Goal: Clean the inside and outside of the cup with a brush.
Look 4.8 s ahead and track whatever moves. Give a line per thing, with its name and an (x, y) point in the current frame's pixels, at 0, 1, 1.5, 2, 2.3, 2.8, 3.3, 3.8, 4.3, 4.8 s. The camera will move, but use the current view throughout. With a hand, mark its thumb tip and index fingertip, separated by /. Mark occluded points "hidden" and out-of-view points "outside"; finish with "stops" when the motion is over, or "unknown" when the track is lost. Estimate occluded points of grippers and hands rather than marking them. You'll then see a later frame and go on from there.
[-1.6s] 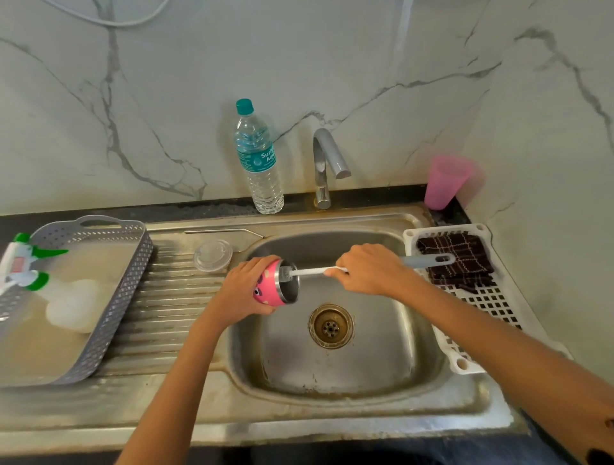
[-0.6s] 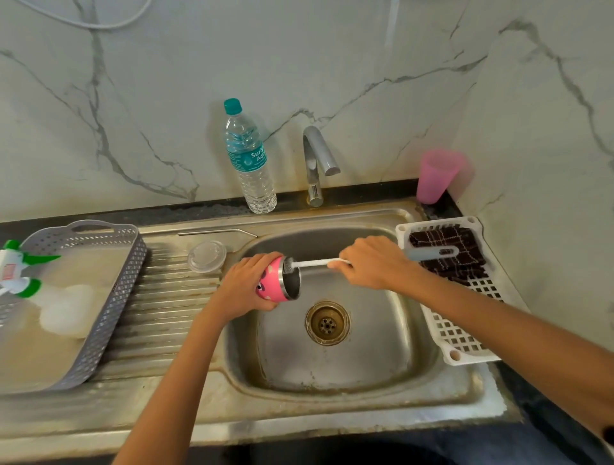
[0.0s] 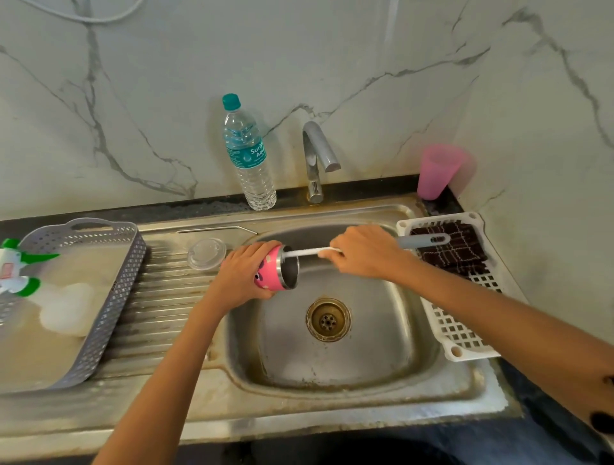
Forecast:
pink cartoon steel tumbler: (270, 268) (265, 269) (269, 269) (268, 270) (273, 272) (274, 271) (285, 268) (293, 279) (285, 268) (283, 268)
white and gray bottle brush: (332, 250) (339, 253) (330, 276) (343, 252) (344, 251) (337, 274) (337, 261) (332, 264) (334, 272) (325, 275)
left hand: (275, 296)/(278, 244) (273, 297)/(269, 247) (279, 297)/(275, 245) (275, 298)/(273, 246) (283, 299)/(279, 249) (286, 296)/(279, 246) (295, 294)/(293, 243) (300, 304)/(300, 253) (293, 293)/(293, 241) (291, 294)/(293, 243)
right hand: (321, 248)/(347, 259) (330, 252)/(356, 264) (320, 273)/(348, 283) (332, 251)/(358, 260) (335, 249)/(363, 258) (326, 271)/(354, 279) (329, 261)/(355, 269) (322, 263)/(349, 272) (324, 272)/(353, 282) (312, 273)/(339, 282)

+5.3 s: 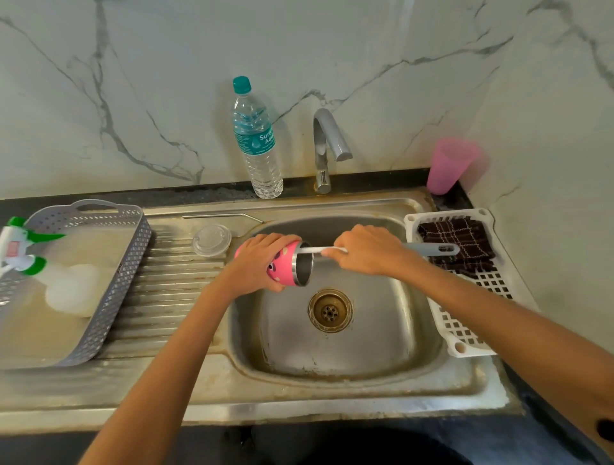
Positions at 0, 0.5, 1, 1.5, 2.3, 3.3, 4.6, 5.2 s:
pink cartoon steel tumbler: (282, 263) (282, 260) (278, 267) (275, 262) (280, 260) (280, 264) (268, 263) (268, 260)
white and gray bottle brush: (335, 249) (338, 260) (334, 280) (350, 263) (352, 267) (337, 255) (350, 268) (344, 270)
left hand: (288, 288)/(298, 239) (290, 286)/(297, 234) (284, 291)/(292, 240) (277, 287)/(288, 235) (282, 287)/(290, 236) (287, 293)/(292, 239) (281, 290)/(279, 237) (278, 288)/(279, 234)
right hand: (321, 249)/(348, 261) (328, 258)/(352, 271) (324, 277)/(349, 287) (341, 261)/(368, 277) (343, 264)/(366, 279) (325, 250)/(350, 261) (332, 266)/(368, 274) (328, 267)/(362, 278)

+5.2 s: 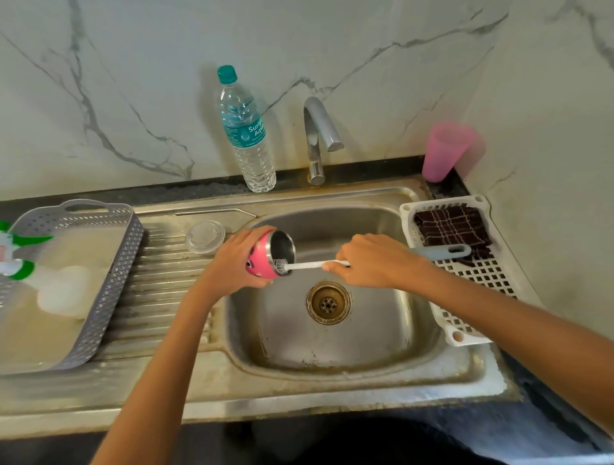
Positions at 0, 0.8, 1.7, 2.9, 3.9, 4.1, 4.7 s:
pink cartoon steel tumbler: (262, 255) (254, 254) (259, 254) (270, 261) (266, 267) (281, 272) (275, 268)
white and gray bottle brush: (339, 263) (323, 263) (329, 261) (329, 252) (342, 276) (333, 275) (335, 273)
left hand: (273, 282)/(272, 228) (266, 281)/(267, 226) (267, 283)/(270, 228) (278, 289)/(285, 234) (274, 294)/(278, 240) (288, 300)/(295, 245) (283, 296)/(288, 241)
right hand: (323, 260)/(358, 270) (311, 259)/(340, 269) (316, 257)/(348, 268) (315, 248)/(347, 262) (328, 272)/(365, 281) (318, 270)/(346, 277) (322, 271)/(353, 282)

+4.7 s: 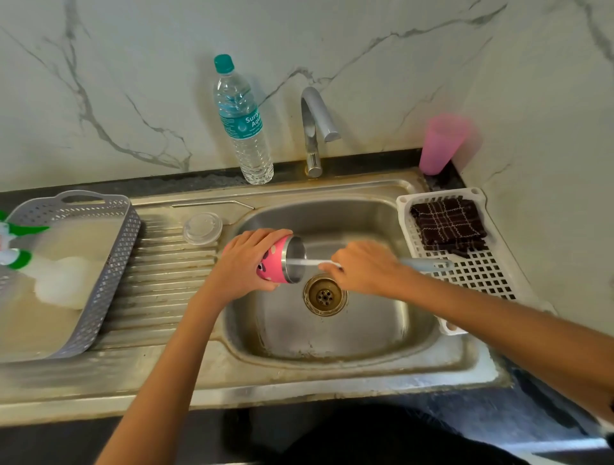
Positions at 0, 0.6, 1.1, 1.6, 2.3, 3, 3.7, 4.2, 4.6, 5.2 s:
pink cartoon steel tumbler: (272, 259) (267, 259) (263, 256) (262, 244) (265, 259) (278, 256) (273, 254) (266, 266) (284, 249) (286, 237)
white and gray bottle brush: (332, 263) (335, 244) (339, 252) (338, 267) (344, 257) (333, 250) (329, 235) (339, 241) (327, 244) (328, 233)
left hand: (280, 286)/(286, 232) (275, 286)/(278, 234) (267, 284)/(275, 231) (261, 271)/(274, 218) (273, 284)/(275, 231) (282, 282)/(288, 229) (282, 281)/(286, 227) (280, 257)/(252, 239) (266, 226)/(286, 234) (268, 212)/(286, 218)
right hand: (318, 261)/(350, 272) (319, 244)/(351, 255) (328, 250)/(360, 263) (327, 265)/(354, 281) (331, 254)/(362, 268) (320, 249)/(348, 261) (318, 235)/(343, 242) (339, 241)/(356, 265) (328, 244)/(335, 265) (327, 232)/(336, 249)

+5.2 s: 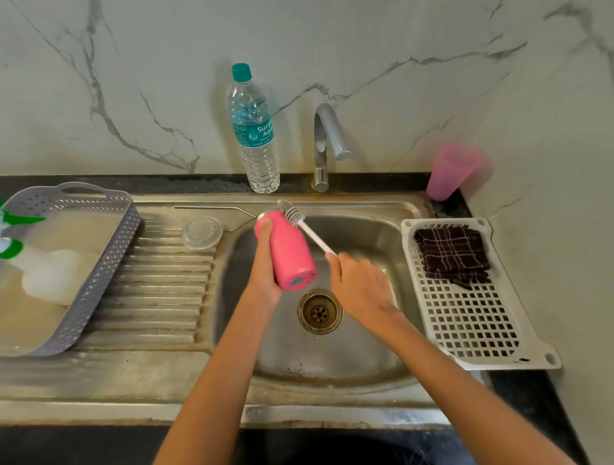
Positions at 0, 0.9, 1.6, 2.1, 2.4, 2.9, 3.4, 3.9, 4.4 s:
pink cartoon steel tumbler: (287, 251) (270, 238) (258, 236) (281, 239) (263, 237) (278, 243) (264, 243) (253, 242) (278, 246)
white and gray bottle brush: (330, 252) (324, 265) (320, 275) (325, 249) (321, 268) (325, 254) (312, 268) (316, 286) (324, 252)
left hand: (271, 224)/(288, 231) (260, 206)/(261, 222) (245, 208)/(249, 224) (265, 213)/(281, 220) (242, 209)/(259, 218) (257, 219)/(279, 225) (253, 218)/(269, 223) (241, 217)/(254, 223) (264, 223)/(286, 230)
right hand: (329, 251)/(336, 269) (326, 266)/(335, 291) (321, 276)/(331, 303) (325, 250)/(336, 280) (322, 270)/(336, 301) (325, 255)/(337, 286) (312, 268)/(321, 296) (318, 288)/(331, 316) (323, 253)/(336, 285)

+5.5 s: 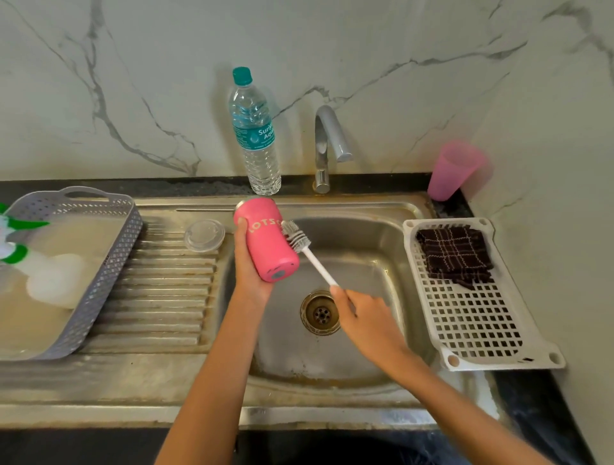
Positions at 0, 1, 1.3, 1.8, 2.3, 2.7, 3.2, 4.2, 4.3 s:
pink cartoon steel tumbler: (267, 240) (268, 238) (253, 232) (263, 242) (269, 243) (267, 240) (264, 244) (265, 244) (260, 243)
white and gray bottle brush: (333, 284) (320, 271) (308, 276) (318, 267) (312, 243) (310, 242) (307, 274) (313, 258) (317, 278)
left hand: (249, 219)/(272, 220) (251, 213)/(268, 219) (232, 209)/(256, 215) (239, 217)/(268, 223) (243, 219)/(280, 223) (242, 219)/(277, 223) (252, 214)/(271, 221) (244, 222)/(272, 224) (238, 220)/(265, 220)
right hand: (333, 285)/(349, 318) (321, 273)/(336, 305) (309, 278)/(325, 310) (319, 267)/(333, 300) (312, 244)/(322, 275) (311, 242)/(321, 273) (308, 274)/(321, 305) (314, 261)/(330, 291) (318, 281)/(336, 312)

